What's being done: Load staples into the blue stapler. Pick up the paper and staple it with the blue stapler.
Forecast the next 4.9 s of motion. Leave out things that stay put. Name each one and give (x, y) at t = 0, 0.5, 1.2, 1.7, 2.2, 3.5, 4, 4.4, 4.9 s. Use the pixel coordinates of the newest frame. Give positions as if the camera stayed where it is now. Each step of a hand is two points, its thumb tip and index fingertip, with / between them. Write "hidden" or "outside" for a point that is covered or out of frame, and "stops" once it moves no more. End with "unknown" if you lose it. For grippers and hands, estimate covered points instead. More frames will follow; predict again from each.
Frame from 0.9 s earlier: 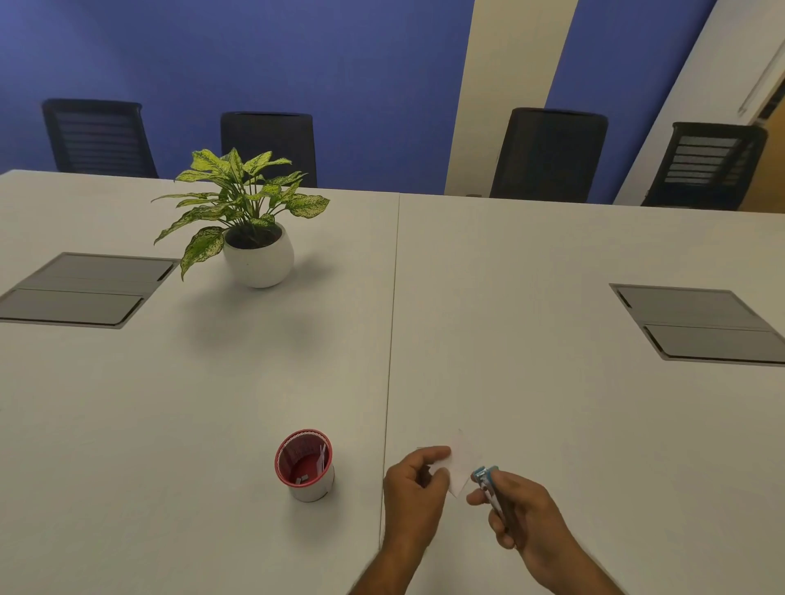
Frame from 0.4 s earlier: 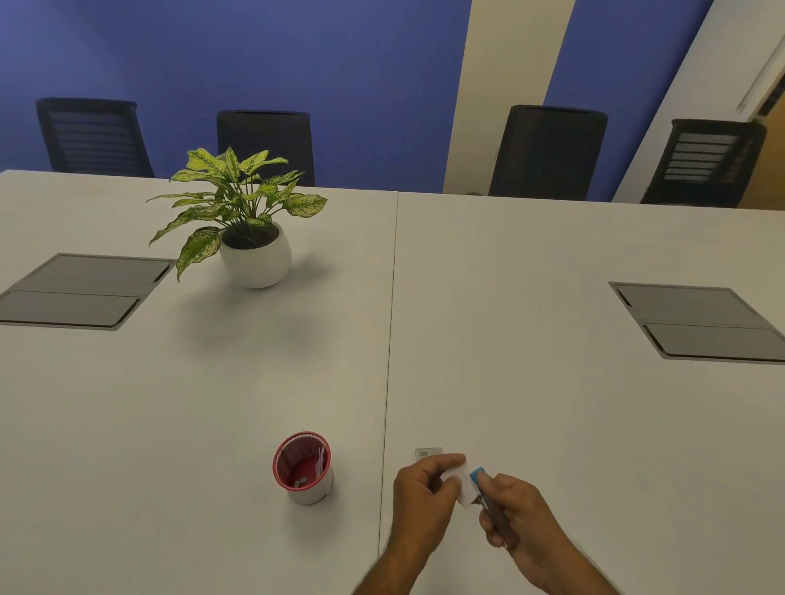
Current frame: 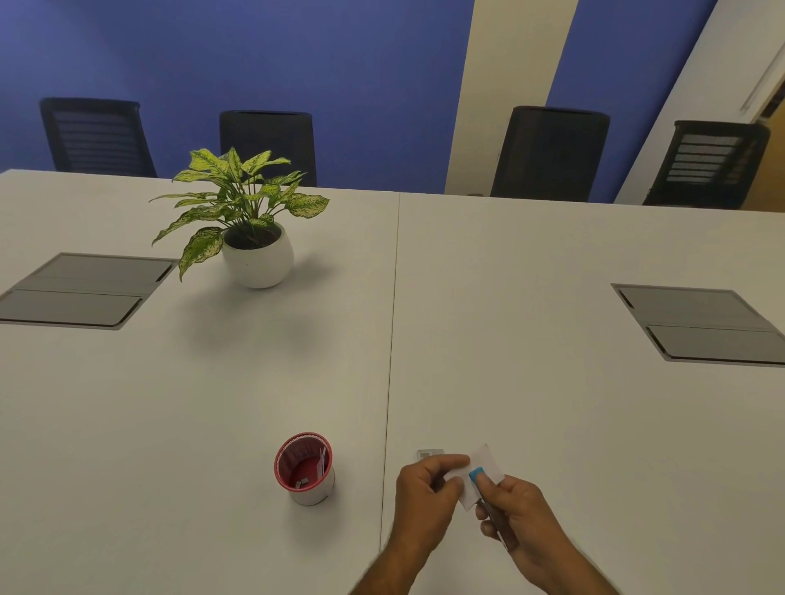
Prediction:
blue stapler: (494, 509) (496, 508) (495, 502) (511, 495) (502, 491) (525, 477) (515, 487) (487, 509) (465, 506)
small white paper: (476, 472) (480, 471) (471, 475) (471, 463) (477, 460) (479, 458) (465, 455) (398, 447) (312, 449)
left hand: (456, 481)/(464, 461) (463, 482)/(471, 460) (458, 475)/(462, 455) (459, 469)/(457, 450) (461, 449)/(473, 459) (463, 463)/(473, 463) (445, 460)/(454, 458) (380, 450)/(386, 450) (301, 441)/(306, 439)
right hand: (473, 480)/(464, 495) (475, 476)/(473, 495) (483, 468)/(469, 486) (470, 482)/(480, 486) (487, 485)/(491, 463) (489, 455)/(496, 436) (493, 455)/(491, 454) (476, 512)/(476, 493) (456, 512)/(464, 505)

